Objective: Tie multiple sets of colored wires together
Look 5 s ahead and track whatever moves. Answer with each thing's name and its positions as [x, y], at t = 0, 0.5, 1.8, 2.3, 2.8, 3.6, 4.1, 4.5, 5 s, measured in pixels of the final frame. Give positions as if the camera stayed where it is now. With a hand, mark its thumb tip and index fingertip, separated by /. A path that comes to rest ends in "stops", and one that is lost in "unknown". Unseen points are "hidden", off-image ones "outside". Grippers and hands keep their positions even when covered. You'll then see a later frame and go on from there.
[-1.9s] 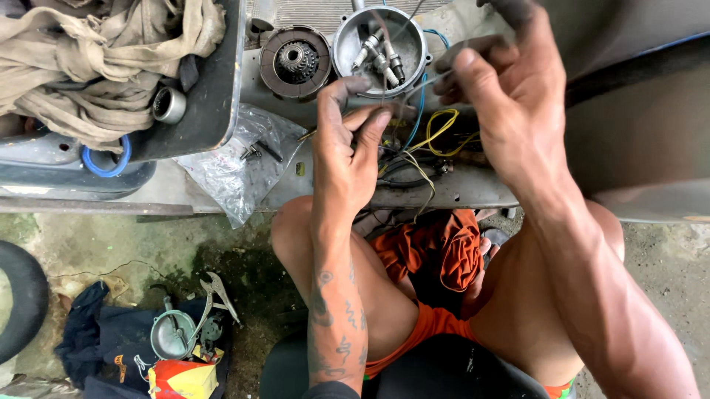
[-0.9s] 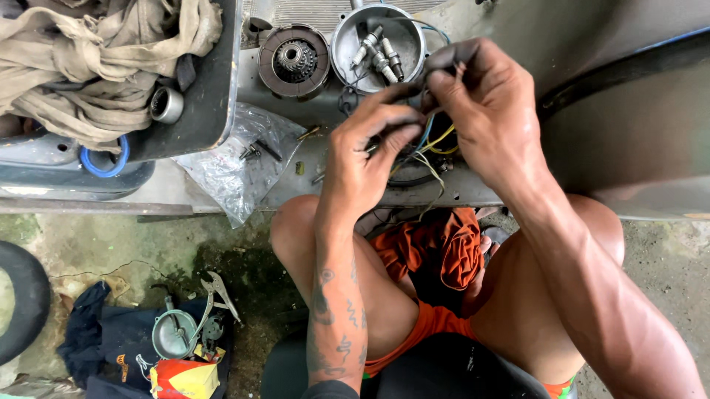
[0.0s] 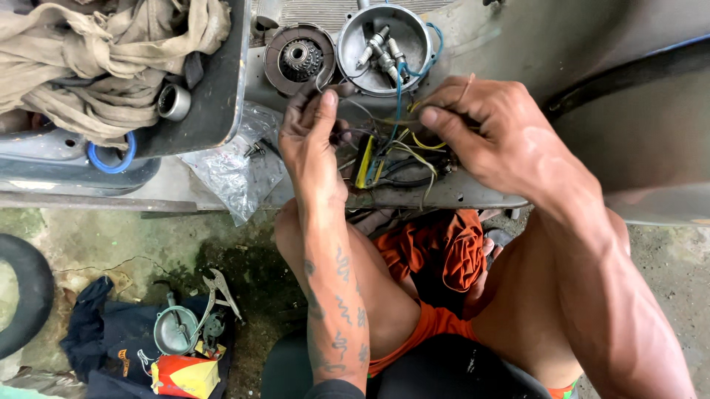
bundle of colored wires: [397, 124] [434, 124] [424, 119] [420, 126] [418, 127] [414, 125] [431, 126] [413, 124] [417, 121]
left hand: [327, 97]/[316, 84] [421, 136]/[430, 127] [395, 110]/[373, 81] [387, 117]/[393, 111] [384, 124]/[392, 129] [388, 109]/[366, 69] [419, 129]/[426, 117] [399, 118]/[406, 101] [396, 115]/[397, 90]
right hand: [424, 109]/[426, 118] [429, 81]/[432, 100] [455, 65]/[474, 37] [432, 88]/[414, 85] [465, 61]/[445, 44] [422, 85]/[414, 81] [425, 82]/[429, 94] [422, 100]/[399, 81] [434, 86]/[420, 75]

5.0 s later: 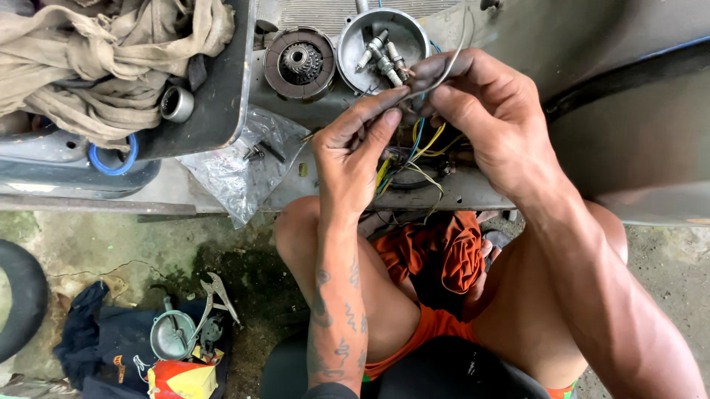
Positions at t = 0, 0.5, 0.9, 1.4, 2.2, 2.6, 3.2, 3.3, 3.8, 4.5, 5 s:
bundle of colored wires: [418, 122] [417, 122] [393, 125] [429, 129] [411, 126] [416, 128] [424, 123] [419, 123] [415, 123] [409, 127] [403, 124]
left hand: [398, 116]/[399, 92] [393, 115]/[394, 98] [328, 98]/[332, 94] [419, 137]/[423, 125] [399, 117]/[387, 87] [413, 120]/[395, 98] [419, 120]/[421, 107] [411, 115]/[416, 103] [405, 115]/[411, 104] [403, 113]/[411, 101] [387, 109]/[390, 103]
right hand: [435, 88]/[420, 77] [426, 84]/[423, 85] [405, 116]/[412, 125] [435, 83]/[422, 80] [415, 104]/[418, 100] [420, 95]/[436, 132] [441, 85]/[435, 97] [445, 78]/[424, 89] [425, 92]/[418, 80] [412, 98]/[407, 88] [408, 104]/[401, 94]

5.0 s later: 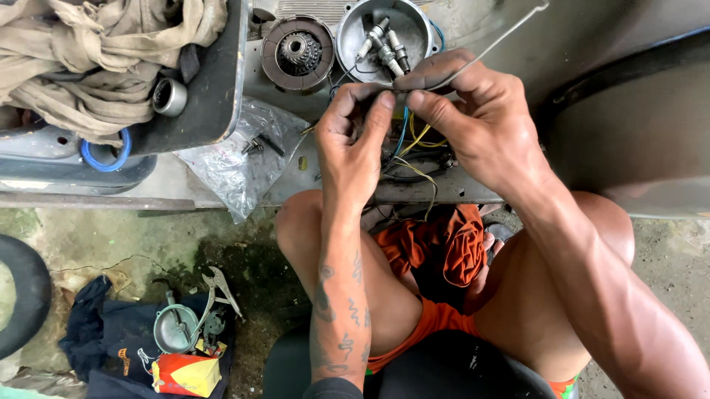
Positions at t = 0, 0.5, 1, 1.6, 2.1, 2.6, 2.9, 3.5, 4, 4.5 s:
bundle of colored wires: [405, 115] [414, 116] [410, 115] [402, 118] [405, 117] [411, 117] [412, 117] [381, 121] [368, 128] [389, 117]
left hand: [388, 100]/[391, 94] [404, 108]/[410, 93] [403, 105]/[385, 71] [400, 107]/[399, 103] [395, 95]/[393, 90] [400, 102]/[403, 97] [404, 109]/[398, 109] [344, 92]/[349, 82] [346, 91]/[346, 85] [339, 99]/[339, 90]
right hand: [410, 95]/[403, 84] [427, 75]/[433, 89] [431, 69]/[437, 83] [408, 102]/[395, 80] [416, 99]/[416, 71] [428, 82]/[436, 89] [423, 85]/[428, 90] [394, 112]/[398, 132] [372, 183]/[372, 170] [418, 88]/[423, 84]

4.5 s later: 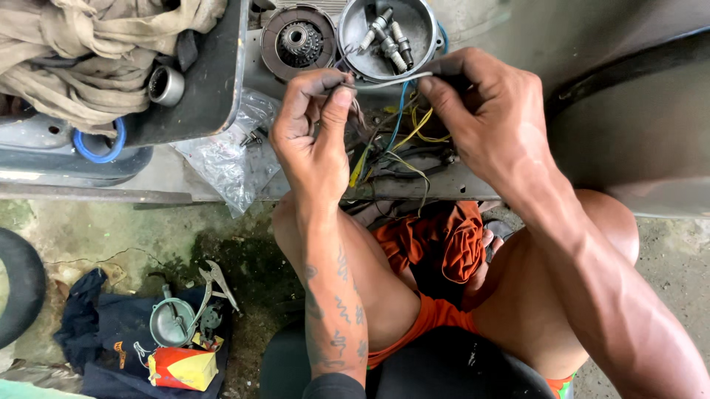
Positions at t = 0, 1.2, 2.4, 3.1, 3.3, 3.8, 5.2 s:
bundle of colored wires: [395, 111] [379, 116] [384, 107] [386, 109] [381, 108] [380, 116] [369, 120]
left hand: [344, 91]/[344, 82] [346, 86]/[352, 79] [345, 87]/[353, 65] [345, 82]/[354, 75] [340, 80]/[347, 72] [314, 80]/[323, 73] [325, 83]/[333, 74]
right hand: [425, 81]/[430, 77] [378, 123]/[372, 109] [402, 101]/[412, 89] [389, 138]/[390, 97] [402, 136]/[389, 88] [410, 146]/[429, 142] [375, 159]/[391, 158]

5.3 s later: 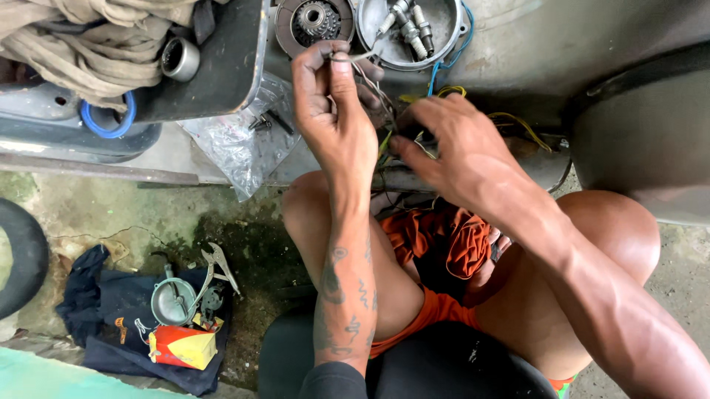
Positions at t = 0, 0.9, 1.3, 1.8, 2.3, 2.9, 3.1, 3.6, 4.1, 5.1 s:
bundle of colored wires: [388, 111] [392, 128] [396, 118] [404, 122] [415, 123] [409, 100] [410, 100] [421, 94] [423, 90] [426, 96]
left hand: [339, 64]/[348, 56] [317, 62]/[323, 50] [322, 60]/[333, 52] [338, 62]/[348, 56] [357, 63]/[364, 59] [379, 66]/[384, 62] [376, 66]/[383, 59] [417, 77]/[396, 47] [418, 76]/[405, 49] [418, 78]/[414, 60]
right hand: [396, 143]/[416, 134] [432, 167]/[439, 160] [533, 56]/[457, 123] [455, 73]/[498, 10] [515, 36]/[502, 19] [414, 105]/[421, 96] [421, 92]/[429, 101] [430, 82]/[440, 93] [436, 77]/[452, 93] [433, 95]/[462, 23]

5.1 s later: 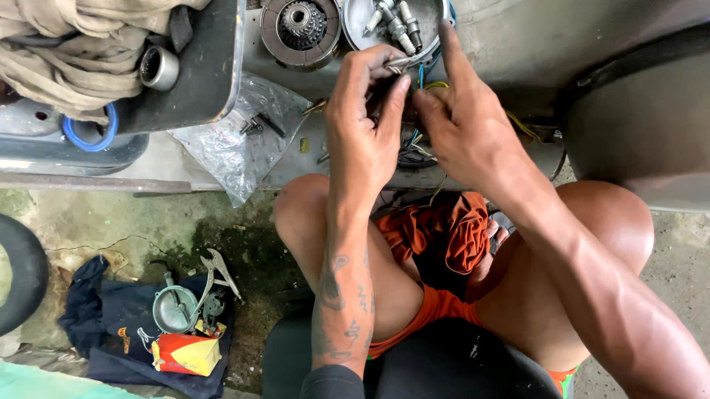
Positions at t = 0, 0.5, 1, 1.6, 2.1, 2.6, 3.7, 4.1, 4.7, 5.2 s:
bundle of colored wires: [413, 93] [412, 84] [406, 85] [409, 83] [410, 107] [400, 112] [403, 122] [400, 97] [416, 84] [440, 94]
left hand: [403, 76]/[398, 58] [405, 72]/[402, 50] [398, 78]/[398, 55] [404, 76]/[401, 54] [401, 75]/[392, 56] [394, 81]/[385, 64] [354, 82]/[346, 58] [360, 78]/[354, 25] [396, 74]/[407, 45] [427, 85]/[439, 67]
right hand: [420, 92]/[446, 17] [419, 85]/[446, 25] [410, 93]/[430, 6] [420, 94]/[438, 11] [408, 72]/[401, 89] [411, 70]/[407, 83] outside/[533, 7] [426, 54]/[415, 56] [444, 75]/[428, 67] [446, 56]/[442, 46]

